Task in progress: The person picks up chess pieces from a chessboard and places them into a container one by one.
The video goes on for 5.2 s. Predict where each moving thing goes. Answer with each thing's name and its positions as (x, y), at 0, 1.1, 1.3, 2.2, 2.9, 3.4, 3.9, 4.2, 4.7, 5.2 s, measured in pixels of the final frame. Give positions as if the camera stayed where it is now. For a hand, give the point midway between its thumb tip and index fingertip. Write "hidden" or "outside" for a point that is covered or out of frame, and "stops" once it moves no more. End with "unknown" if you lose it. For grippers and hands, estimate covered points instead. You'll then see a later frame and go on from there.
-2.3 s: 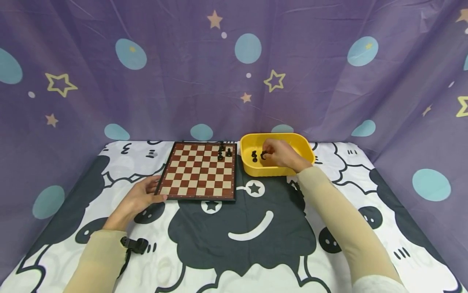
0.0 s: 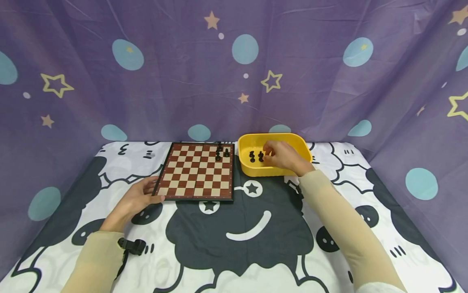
right hand: (258, 155) (247, 157) (243, 158) (226, 154) (215, 151) (211, 152) stops

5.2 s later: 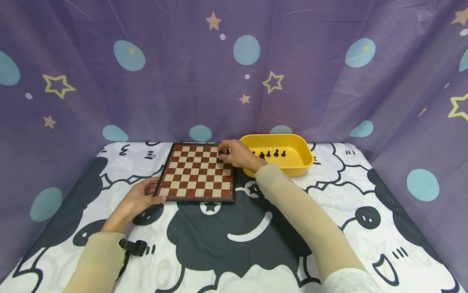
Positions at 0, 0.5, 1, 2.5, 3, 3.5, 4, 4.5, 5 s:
black chess piece: (219, 157) (218, 159) (220, 161) (252, 156) (264, 153) (270, 154) stops
right hand: (213, 154) (212, 157) (213, 159) (246, 152) (258, 151) (264, 151) stops

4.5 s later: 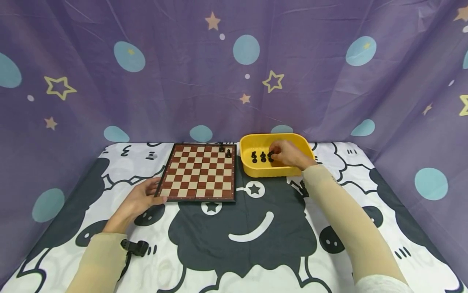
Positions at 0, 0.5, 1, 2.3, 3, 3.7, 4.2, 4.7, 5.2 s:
right hand: (265, 155) (265, 154) (269, 152) (265, 154) (251, 157) (234, 155) (227, 151) (223, 151) (222, 152)

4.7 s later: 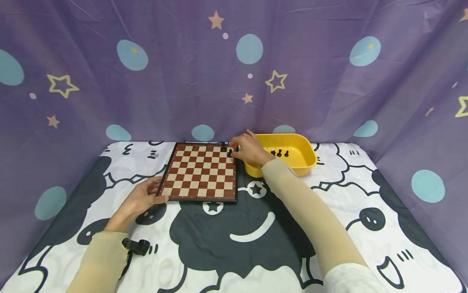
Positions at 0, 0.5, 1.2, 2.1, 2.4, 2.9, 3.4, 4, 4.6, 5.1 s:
black chess piece: (230, 153) (230, 153) (228, 153) (228, 155) (229, 156) (236, 157) (247, 159) (268, 156) (281, 155) (281, 156)
right hand: (225, 151) (223, 152) (221, 152) (220, 152) (222, 154) (229, 155) (241, 156) (261, 156) (276, 153) (278, 153)

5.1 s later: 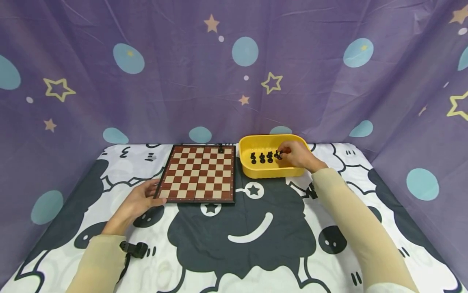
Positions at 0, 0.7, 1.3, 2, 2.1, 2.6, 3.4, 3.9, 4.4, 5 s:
right hand: (275, 154) (273, 157) (274, 156) (279, 154) (279, 152) (273, 153) (256, 158) (241, 156) (230, 152) (220, 146)

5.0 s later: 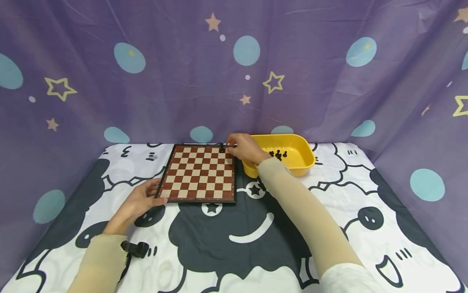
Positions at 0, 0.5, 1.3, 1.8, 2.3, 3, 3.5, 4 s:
black chess piece: (222, 149) (223, 149) (222, 149) (221, 150) (224, 155) (242, 156) (266, 154) (282, 151)
right hand: (221, 146) (216, 145) (214, 146) (214, 148) (218, 155) (235, 157) (260, 153) (276, 148)

